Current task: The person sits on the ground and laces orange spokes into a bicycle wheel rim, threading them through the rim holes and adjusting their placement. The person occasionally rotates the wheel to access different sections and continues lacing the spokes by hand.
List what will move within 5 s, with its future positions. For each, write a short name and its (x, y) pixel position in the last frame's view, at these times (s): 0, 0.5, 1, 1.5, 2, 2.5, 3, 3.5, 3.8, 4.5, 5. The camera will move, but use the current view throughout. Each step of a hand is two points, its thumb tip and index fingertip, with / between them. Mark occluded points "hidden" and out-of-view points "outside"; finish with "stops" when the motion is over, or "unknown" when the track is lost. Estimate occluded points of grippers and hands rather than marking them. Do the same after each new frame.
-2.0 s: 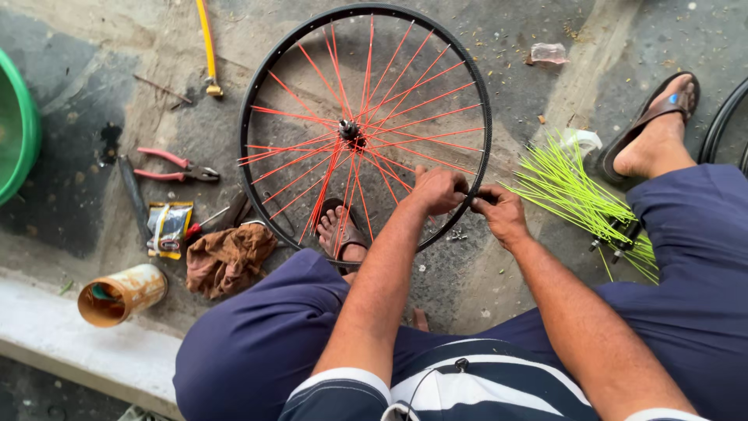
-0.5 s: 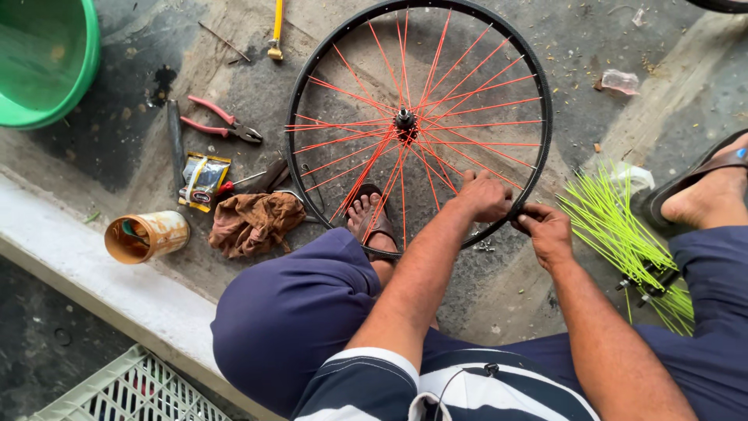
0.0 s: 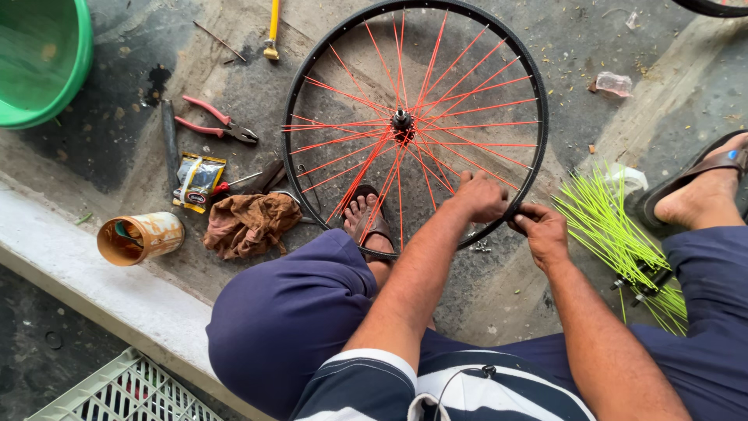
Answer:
black bicycle wheel with orange spokes: (413, 126) (411, 126) (411, 127) (415, 132) (419, 127) (419, 107) (419, 110) (421, 108) (423, 106) (421, 111) (430, 107)
left hand: (509, 214)/(502, 207) (506, 210)/(500, 206) (504, 209)/(501, 207) (467, 196)/(443, 188) (482, 222)/(475, 219) (498, 193)/(486, 185) (499, 194)/(486, 185) (500, 195)/(489, 186) (501, 194)/(492, 189) (503, 199)/(491, 185) (507, 197)/(492, 184)
right hand: (517, 216)/(515, 207) (514, 214)/(513, 206) (515, 216)/(513, 207) (517, 216)/(515, 207) (531, 208)/(533, 198) (518, 213)/(521, 208) (512, 212)/(523, 205) (509, 214)/(520, 209) (513, 212)/(515, 205) stops

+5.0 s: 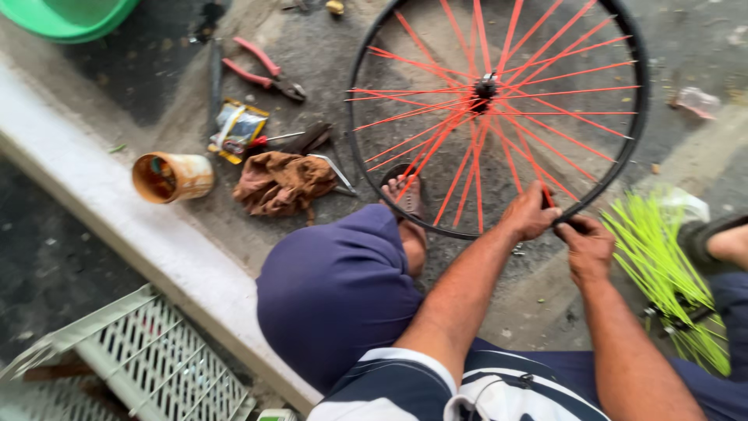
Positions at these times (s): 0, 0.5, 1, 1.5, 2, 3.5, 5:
black bicycle wheel with orange spokes: (496, 99) (499, 101) (497, 101) (492, 100) (494, 103) (518, 104) (510, 110)
left hand: (559, 211)/(545, 194) (561, 213)/(543, 198) (562, 213)/(548, 197) (561, 212)/(546, 195) (561, 209)/(546, 196) (490, 150)/(480, 148) (498, 163)/(491, 165)
right hand: (559, 225)/(564, 217) (559, 229)/(565, 219) (557, 230)/(565, 219) (556, 228)/(563, 218) (558, 227)/(565, 215) (601, 207)/(614, 202) (567, 224)/(600, 206)

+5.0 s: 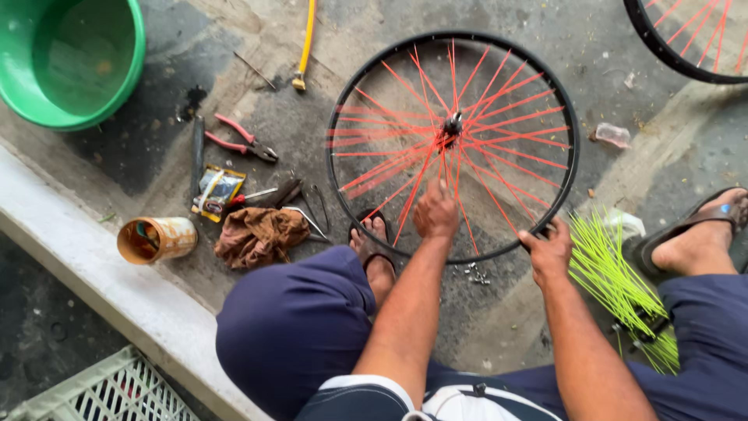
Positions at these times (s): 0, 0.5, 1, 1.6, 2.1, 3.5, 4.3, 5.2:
black bicycle wheel with orange spokes: (451, 144) (458, 143) (453, 135) (458, 132) (459, 130) (451, 146) (447, 154) (449, 145)
left hand: (444, 186)/(441, 190) (486, 224)/(476, 219) (500, 229)/(492, 225) (500, 222)/(494, 219) (503, 221)/(497, 219) (504, 230)/(498, 228) stops
right hand: (521, 237)/(546, 218) (519, 231)/(545, 213) (505, 263)/(507, 251) (470, 285)/(460, 277) (483, 279)/(490, 259) (507, 299)/(505, 293) (531, 268)/(530, 264) (526, 257)/(527, 257)

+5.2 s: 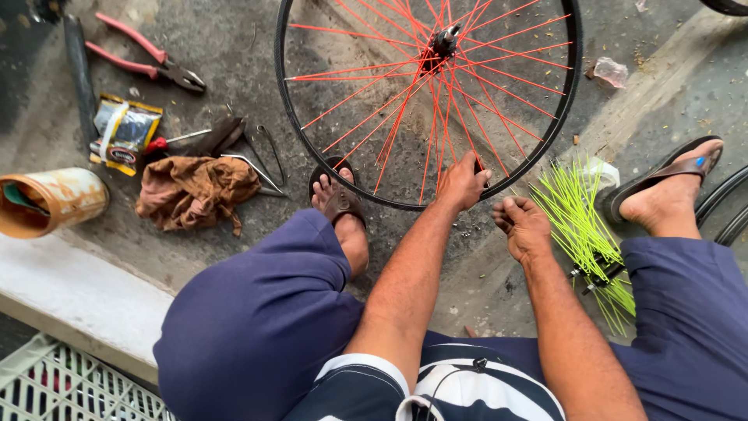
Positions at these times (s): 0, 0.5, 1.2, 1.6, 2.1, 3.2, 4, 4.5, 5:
left hand: (489, 172)/(477, 168) (495, 172)/(482, 169) (494, 172)/(484, 170) (491, 166)/(493, 164) (487, 185)/(485, 178) (489, 194)/(490, 190) (487, 191)/(487, 187) stops
right hand: (507, 201)/(508, 201) (500, 196)/(504, 191) (494, 198)/(497, 195) stops

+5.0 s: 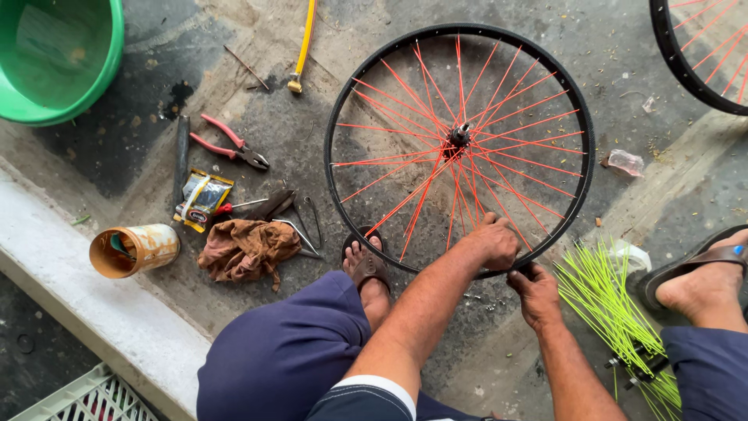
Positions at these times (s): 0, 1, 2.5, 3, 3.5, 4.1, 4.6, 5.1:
left hand: (506, 257)/(505, 258) (506, 258)/(507, 258) (499, 249)/(502, 251) (507, 247)/(505, 248) (510, 255)/(510, 250) (511, 248)/(507, 246) (476, 243)/(470, 235) (491, 249)/(486, 239)
right hand: (512, 272)/(515, 264) (511, 274)/(515, 265) (509, 267)/(516, 260) (511, 258)/(513, 252) (513, 262)/(517, 256) (516, 262)/(515, 257) (521, 259)/(521, 254) (537, 266)/(530, 263)

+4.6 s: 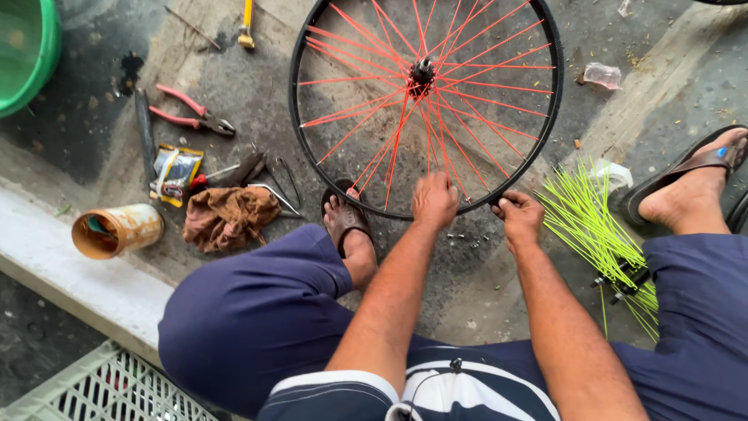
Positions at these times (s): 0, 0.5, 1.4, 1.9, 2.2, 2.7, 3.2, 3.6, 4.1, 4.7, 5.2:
left hand: (454, 190)/(447, 183) (470, 194)/(465, 185) (480, 186)/(474, 178) (480, 186)/(474, 178) (483, 190)/(476, 177) (486, 192)/(476, 177) (487, 194)/(475, 178) (480, 176)/(466, 169) (479, 191)/(482, 193) (480, 190)/(478, 192) (486, 193)/(482, 193)
right hand: (504, 201)/(504, 195) (517, 206)/(511, 204) (495, 209)/(498, 203) (488, 207)/(491, 203) (491, 205)/(498, 201) (488, 207)/(493, 201) (487, 208)/(491, 202) (486, 208)/(490, 202) (486, 207)/(491, 200) (497, 205)/(502, 196) (504, 194)/(506, 192)

